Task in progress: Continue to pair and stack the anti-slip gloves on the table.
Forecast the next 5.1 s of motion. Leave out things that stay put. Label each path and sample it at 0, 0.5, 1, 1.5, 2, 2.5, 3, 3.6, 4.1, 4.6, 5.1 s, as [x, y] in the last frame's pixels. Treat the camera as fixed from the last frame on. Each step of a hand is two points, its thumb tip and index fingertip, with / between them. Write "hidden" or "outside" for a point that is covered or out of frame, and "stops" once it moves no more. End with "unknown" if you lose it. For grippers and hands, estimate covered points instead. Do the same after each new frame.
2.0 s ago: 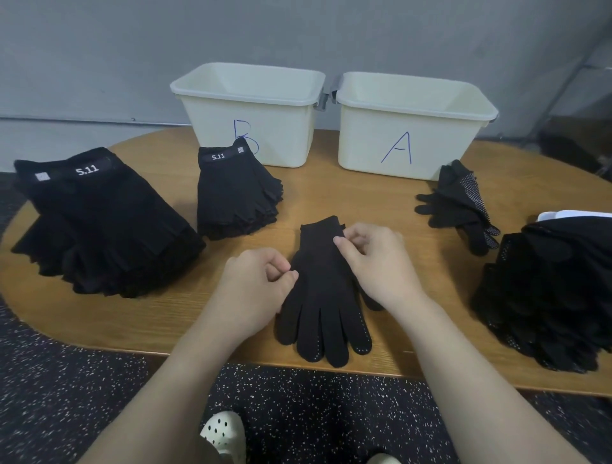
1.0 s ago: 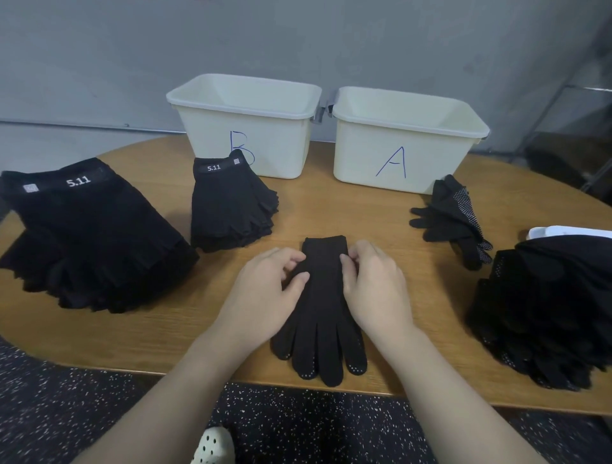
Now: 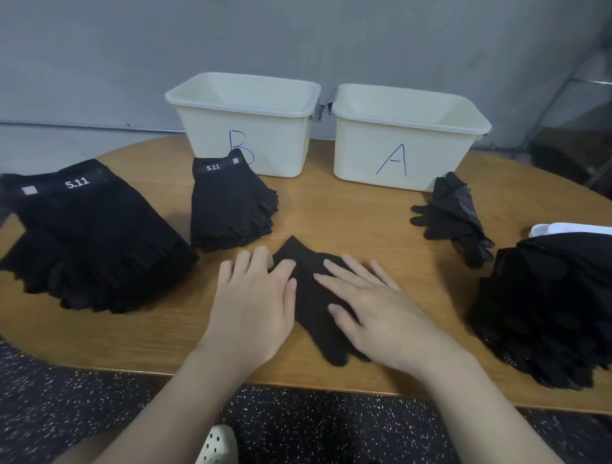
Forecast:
pair of black anti-slip gloves: [318, 297] [343, 279] [323, 287] [321, 291] [327, 285] [337, 289] [313, 283] [339, 307] [483, 319] outside outside
left hand: [289, 278]/[288, 269] [272, 262]/[258, 249] [267, 260]/[259, 264] [286, 278]/[272, 290] [315, 284]/[317, 261] [330, 278]/[330, 253] [320, 280]/[289, 238] [340, 287]/[330, 284] [467, 320]/[460, 292] outside [596, 243]/[556, 266]
right hand: [331, 299]/[314, 264] [288, 275]/[283, 245] [346, 284]/[360, 246] [355, 283]/[362, 249] [361, 293]/[362, 252] [351, 290]/[347, 256] [337, 291]/[330, 262] [344, 288]/[343, 235] [536, 262]/[517, 281] outside outside

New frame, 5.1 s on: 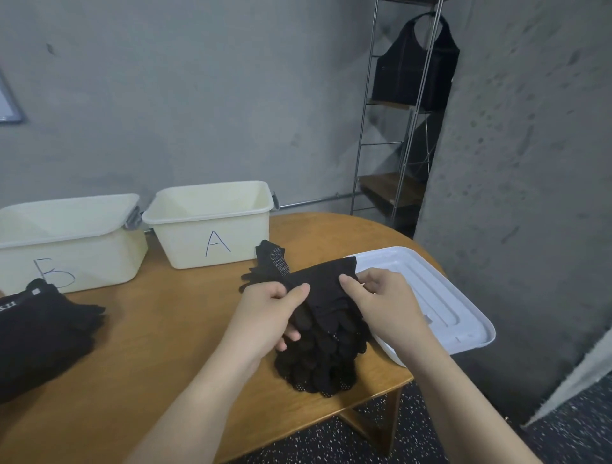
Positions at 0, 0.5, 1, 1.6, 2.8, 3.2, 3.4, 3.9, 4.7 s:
black glove with dotted palm and logo: [274, 260] [274, 260] [274, 260] [246, 294] [147, 363] [94, 340] [57, 372] [13, 459] outside
black anti-slip glove: [254, 277] [254, 277] [254, 277] [237, 309] [134, 373] [134, 373] [134, 373] [140, 368] [147, 363]
left hand: [306, 283]/[286, 308] [240, 286]/[247, 309] [260, 297]/[253, 266] [237, 317]/[242, 300] [124, 377]/[128, 361] [108, 357]/[123, 340] [45, 377]/[57, 394] outside/[28, 407] [65, 434]/[70, 396]
right hand: [341, 272]/[347, 284] [329, 280]/[334, 281] [225, 352]/[231, 336] [230, 347]/[236, 334] [162, 323]/[157, 346] [103, 364]/[92, 355] [71, 393]/[65, 383] [27, 419]/[36, 407] [135, 397]/[141, 366]

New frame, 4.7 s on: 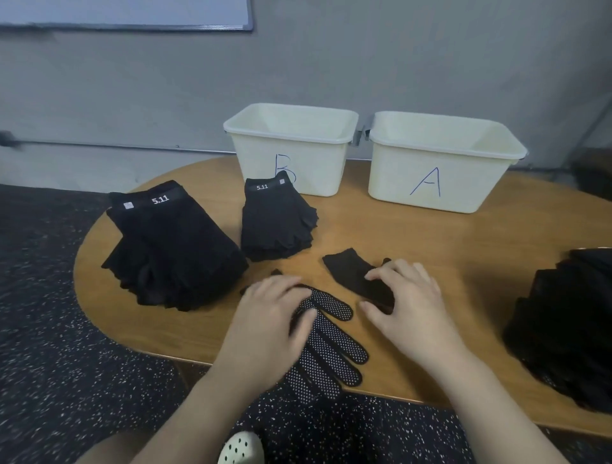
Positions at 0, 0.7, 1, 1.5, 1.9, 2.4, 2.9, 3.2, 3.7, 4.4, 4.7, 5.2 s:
black glove with dotted palm and logo: [311, 330] [358, 304] stops
black anti-slip glove: [361, 277] [401, 268] [387, 258] [350, 278] [341, 293] [339, 292] [346, 296] [345, 305] [349, 304] stops
left hand: [317, 309]/[314, 279] [389, 324]/[353, 256] [354, 251]/[360, 247] [329, 248]/[341, 242] [317, 241]/[331, 255] [319, 239]/[318, 263] [318, 248]/[316, 251] [318, 261]/[306, 253] [311, 265]/[306, 267] [304, 268]/[300, 278] [302, 267]/[299, 273] [303, 271]/[299, 257]
right hand: [359, 303]/[364, 278] [409, 278]/[414, 276] [404, 262]/[401, 257] [368, 300]/[370, 288] [389, 298]/[353, 279] [349, 316]/[347, 308] [369, 302]/[363, 300] [369, 305]/[369, 307] [378, 280]/[377, 298] [388, 277]/[391, 293] [383, 264]/[391, 279] [381, 265]/[384, 273]

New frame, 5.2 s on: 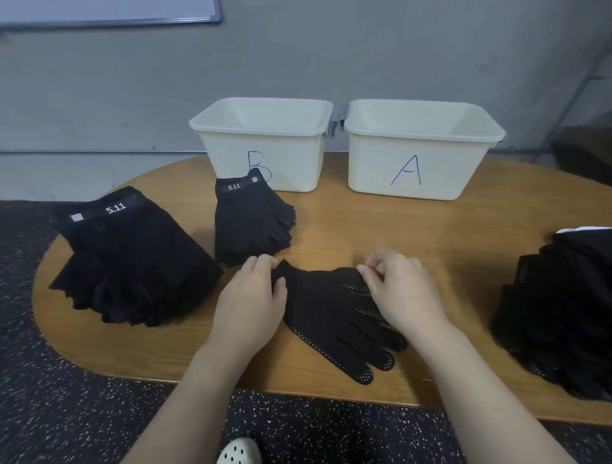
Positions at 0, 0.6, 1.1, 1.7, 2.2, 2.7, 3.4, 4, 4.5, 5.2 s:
black glove with dotted palm and logo: [330, 316] [330, 316] [330, 316] [354, 317] [326, 321] [322, 318] [360, 302] [370, 296] [379, 295] [369, 300]
black anti-slip glove: [331, 309] [334, 314] [339, 314] [347, 304] [321, 309] [314, 308] [351, 292] [361, 294] [371, 295] [364, 298]
left hand: [280, 273]/[277, 259] [307, 289]/[309, 256] [322, 305]/[310, 258] [263, 319]/[272, 299] [270, 315]/[275, 301] [285, 317]/[272, 300] [301, 295]/[292, 267] [349, 279]/[350, 258] [355, 278]/[352, 265] [385, 322]/[363, 262]
right hand: [361, 262]/[365, 270] [371, 299]/[373, 304] [382, 307]/[389, 311] [273, 300]/[275, 264] [334, 300]/[359, 264] [338, 306]/[343, 270] [307, 324]/[324, 335] [376, 283]/[371, 295] [394, 282]/[399, 301] [371, 284]/[379, 275]

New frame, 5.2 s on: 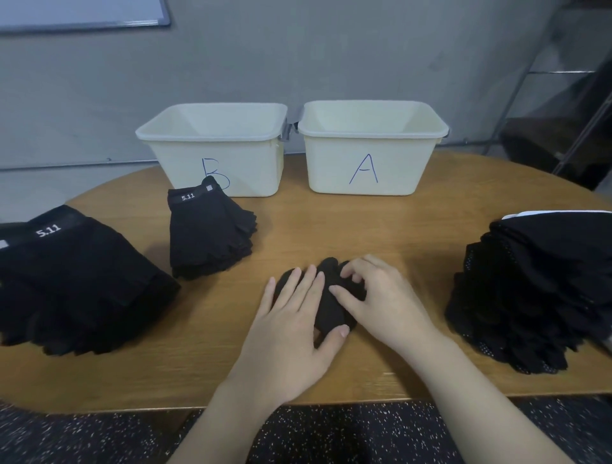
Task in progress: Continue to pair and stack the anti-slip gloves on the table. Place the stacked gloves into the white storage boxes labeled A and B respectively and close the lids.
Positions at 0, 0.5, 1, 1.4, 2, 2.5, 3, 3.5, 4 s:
black glove with dotted palm and logo: [327, 301] [309, 326] [311, 340] [450, 314] [577, 231] [558, 251] [554, 265] [554, 265] hidden
black anti-slip glove: [327, 298] [309, 323] [311, 337] [450, 309] [578, 227] [559, 247] [555, 261] [555, 261] hidden
white storage box labeled A: [370, 146] [370, 146] [370, 146] [370, 146] [370, 146] [370, 146] [370, 146] [370, 146] [368, 133]
left hand: [345, 321]/[322, 263] [305, 307]/[288, 300] [310, 315]/[306, 302] [515, 330]/[461, 278] [577, 210]/[557, 206] [543, 242]/[506, 238] [592, 249]/[600, 218] [421, 149]/[423, 129] [337, 138]/[334, 129]
right hand: [332, 285]/[340, 274] [307, 312]/[343, 340] [325, 311]/[332, 309] [507, 265]/[501, 279] outside [604, 223]/[597, 190] [598, 242]/[560, 223] [549, 144]/[532, 126] [403, 146]/[393, 121]

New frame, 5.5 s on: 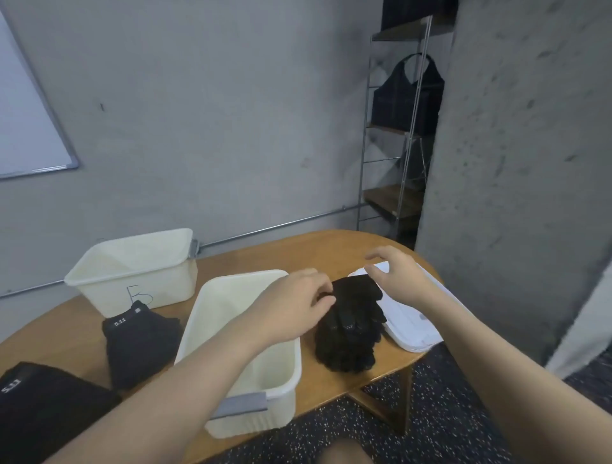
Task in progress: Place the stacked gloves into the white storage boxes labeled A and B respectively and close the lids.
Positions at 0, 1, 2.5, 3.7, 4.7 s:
bundle of folded black gloves: [350, 316] [353, 325] [248, 332] [256, 332] [269, 333]
bundle of folded black gloves: [345, 352] [345, 352] [345, 352] [345, 352] [348, 323]
left hand: [333, 294]/[330, 294] [359, 308]/[349, 298] [242, 325]/[257, 315] [253, 326]/[257, 318] [359, 319]/[349, 307]
right hand: [367, 264]/[363, 256] [361, 305]/[365, 280] [266, 319]/[270, 300] [309, 303]/[309, 291] [357, 318]/[368, 312]

